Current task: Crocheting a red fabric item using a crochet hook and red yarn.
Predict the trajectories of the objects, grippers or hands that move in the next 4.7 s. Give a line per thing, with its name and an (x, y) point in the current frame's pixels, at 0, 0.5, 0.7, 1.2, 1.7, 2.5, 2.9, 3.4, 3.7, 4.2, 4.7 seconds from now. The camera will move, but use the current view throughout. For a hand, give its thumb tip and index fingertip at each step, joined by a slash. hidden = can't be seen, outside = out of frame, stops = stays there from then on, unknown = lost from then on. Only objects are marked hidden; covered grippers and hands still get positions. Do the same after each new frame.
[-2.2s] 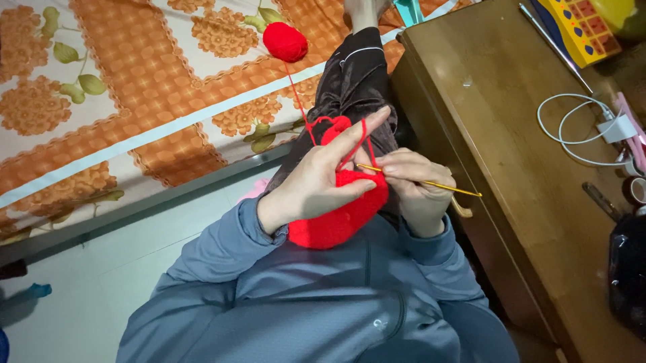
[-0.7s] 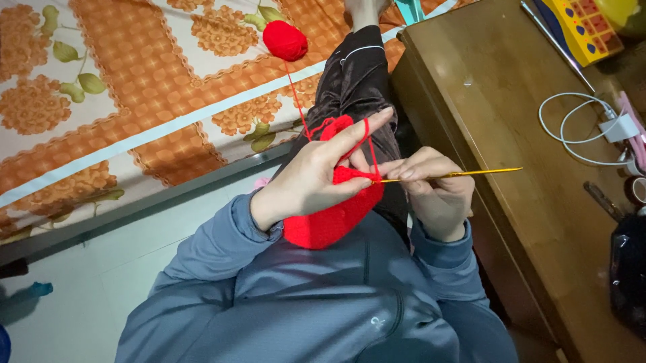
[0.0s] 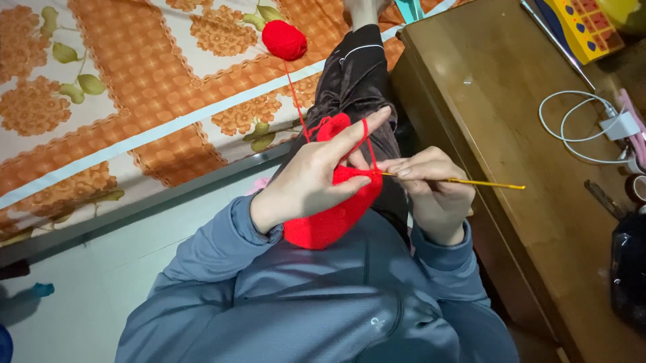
gold crochet hook: (452, 180) (423, 206) (425, 212) (412, 201) (443, 213) (428, 166) (431, 145) (415, 136) (427, 144) (421, 141) (442, 159)
red crocheted fabric piece: (333, 210) (336, 200) (342, 197) (346, 203) (328, 206) (338, 201) (336, 117) (379, 154) (367, 176) (357, 173) (349, 192)
left hand: (371, 183)/(385, 112) (365, 161)/(387, 121) (373, 162)/(374, 102) (387, 172)/(381, 102) (375, 175)/(380, 101) (376, 171)/(391, 119) (384, 157)/(401, 146) (385, 144)/(389, 113) (387, 151)/(392, 125) (381, 156)/(389, 164) (389, 163)/(386, 107)
right hand: (400, 173)/(403, 175) (388, 173)/(376, 178) (385, 173)/(381, 177) (380, 175)/(398, 170) (392, 187)/(399, 186) (399, 161)/(401, 158) (406, 136)/(411, 129) (410, 132)/(411, 122) (419, 140)/(421, 130) (419, 138)/(416, 125) (414, 154)/(418, 149)

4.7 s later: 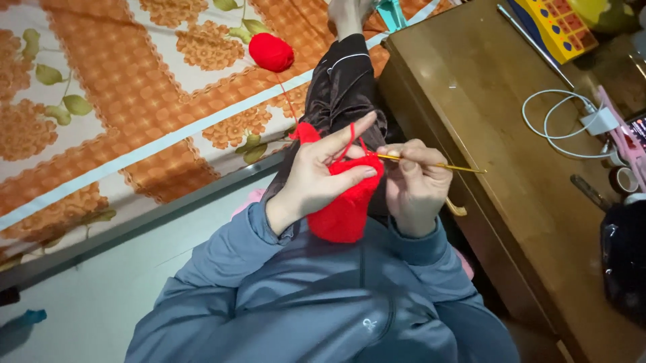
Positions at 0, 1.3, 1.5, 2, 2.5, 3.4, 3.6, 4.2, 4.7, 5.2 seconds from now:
gold crochet hook: (429, 163) (456, 178) (444, 150) (412, 167) (423, 148) (438, 158) (441, 164) (424, 206) (442, 158) (432, 152)
red crocheted fabric piece: (341, 202) (319, 212) (319, 212) (323, 210) (326, 208) (326, 210) (326, 210) (333, 205) stops
left hand: (378, 171)/(371, 117) (365, 186)/(391, 134) (368, 184)/(391, 134) (375, 179)/(389, 129) (358, 171)/(370, 133) (357, 173)/(372, 134) (360, 172)/(373, 132) (364, 169)/(367, 127) (362, 171)/(368, 130) (363, 176)/(371, 134)
right hand: (402, 160)/(406, 155) (407, 175)/(401, 182) (423, 155)/(411, 160) (378, 164)/(375, 160) (402, 149)/(396, 148) (405, 159)/(398, 159) (403, 164)/(398, 165) (379, 177)/(380, 178) (420, 154)/(412, 156) (418, 150)/(411, 149)

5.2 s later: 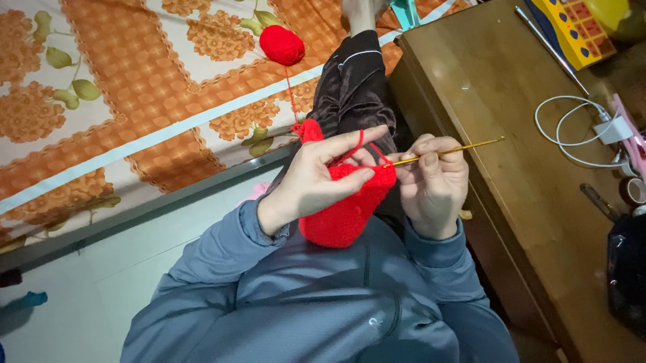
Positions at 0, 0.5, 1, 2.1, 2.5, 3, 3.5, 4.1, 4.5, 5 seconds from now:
gold crochet hook: (444, 152) (457, 164) (462, 171) (450, 175) (455, 177) (451, 159) (448, 158) (452, 164) (450, 180) (427, 190)
left hand: (374, 174)/(385, 132) (372, 170)/(384, 128) (371, 170)/(384, 130) (372, 166)/(383, 132) (373, 168)/(381, 126) (376, 170)/(385, 129) (374, 171)/(382, 128) (370, 173)/(381, 133) (370, 167)/(378, 132) (367, 161)/(373, 131)
right hand: (430, 150)/(423, 149) (428, 160)/(421, 162) (421, 166)/(414, 166) (400, 162)/(394, 162) (406, 165)/(400, 165) (425, 157)/(418, 157) (425, 156)/(418, 155) (423, 159)/(414, 160) (403, 166)/(397, 167) (386, 163)/(386, 163)

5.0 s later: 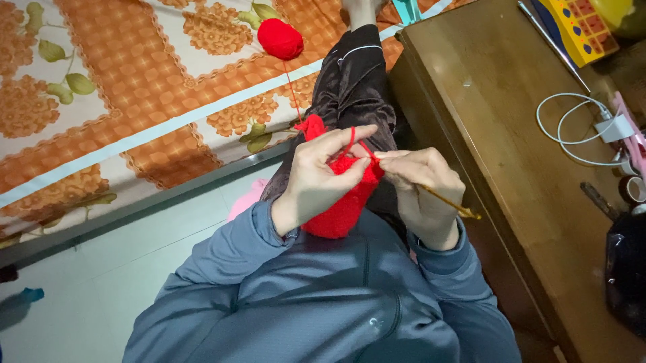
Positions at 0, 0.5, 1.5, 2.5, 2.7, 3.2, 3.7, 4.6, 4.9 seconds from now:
gold crochet hook: (428, 190) (457, 172) (441, 161) (441, 162) (441, 160) (443, 162) (449, 168) (415, 205) (447, 181)
left hand: (367, 159)/(374, 128) (372, 161)/(376, 122) (366, 168)/(378, 127) (378, 174)/(395, 125) (376, 169)/(393, 119) (375, 174)/(391, 124) (374, 174)/(391, 127) (368, 157)/(375, 111) (373, 163)/(373, 110)
right hand: (387, 161)/(387, 161) (411, 157)/(406, 159) (404, 157)/(402, 159) (422, 156)/(414, 161) (426, 156)/(416, 159) (422, 157)/(413, 156) (413, 165)/(406, 165) (386, 171)/(376, 166) (403, 158)/(397, 158)

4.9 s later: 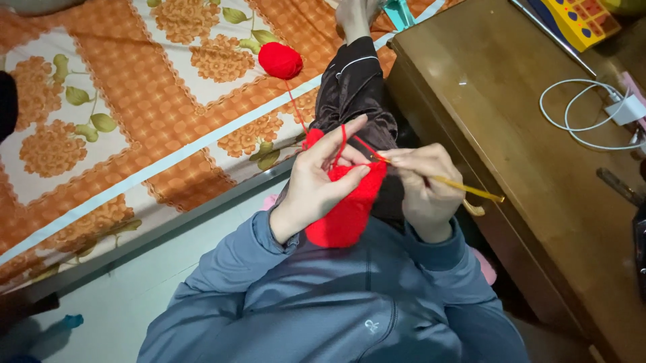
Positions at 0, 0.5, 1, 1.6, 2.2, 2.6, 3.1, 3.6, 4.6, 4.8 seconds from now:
gold crochet hook: (441, 179) (435, 155) (454, 162) (427, 153) (418, 156) (419, 155) (440, 163) (448, 170) (417, 212) (431, 217)
red crocheted fabric piece: (342, 206) (343, 207) (342, 208) (343, 208) (342, 207) (342, 208) (333, 215) (332, 215) (346, 208) (337, 207)
left hand: (368, 169)/(361, 118) (368, 174)/(368, 122) (367, 174)/(368, 121) (365, 175)/(362, 113) (363, 175)/(363, 115) (364, 177)/(365, 118) (360, 183)/(376, 128) (362, 181)/(375, 126) (376, 179)/(376, 123) (369, 173)/(373, 120)
right hand: (395, 162)/(391, 162) (414, 151)/(406, 155) (416, 160)/(409, 162) (415, 155)/(409, 153) (413, 154)/(406, 151) (413, 153)/(404, 151) (407, 163)/(402, 159) (407, 167)/(402, 166) (382, 188)/(390, 190) (386, 192)/(393, 191)

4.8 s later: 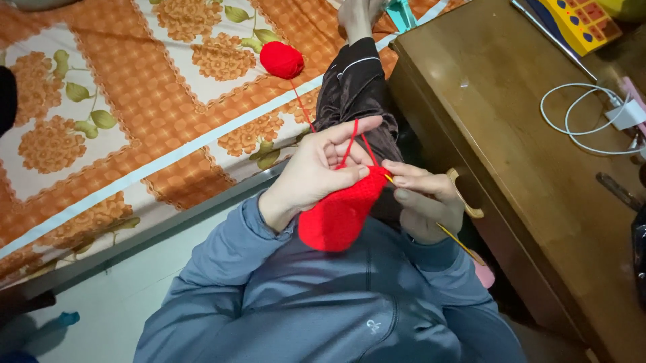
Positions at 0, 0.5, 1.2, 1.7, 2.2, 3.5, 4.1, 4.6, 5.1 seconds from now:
gold crochet hook: (432, 219) (430, 163) (434, 168) (419, 147) (408, 147) (445, 169) (455, 176) (431, 150) (428, 163)
red crocheted fabric piece: (338, 208) (335, 209) (345, 208) (346, 175) (357, 190) (352, 198) (332, 207) stops
left hand: (371, 174)/(376, 121) (367, 172)/(380, 128) (385, 178)/(391, 138) (382, 165)/(389, 160) (377, 158)/(375, 122) (387, 174)/(387, 142) (369, 184)/(391, 154) (371, 178)/(388, 150) (380, 179)/(395, 145)
right hand: (388, 193)/(395, 192) (423, 158)/(415, 161) (408, 163)/(402, 158) (404, 141)/(400, 131) (408, 145)/(401, 131) (408, 164)/(402, 157) (414, 177)/(401, 172) (421, 149)/(411, 154) (403, 156)/(399, 153)

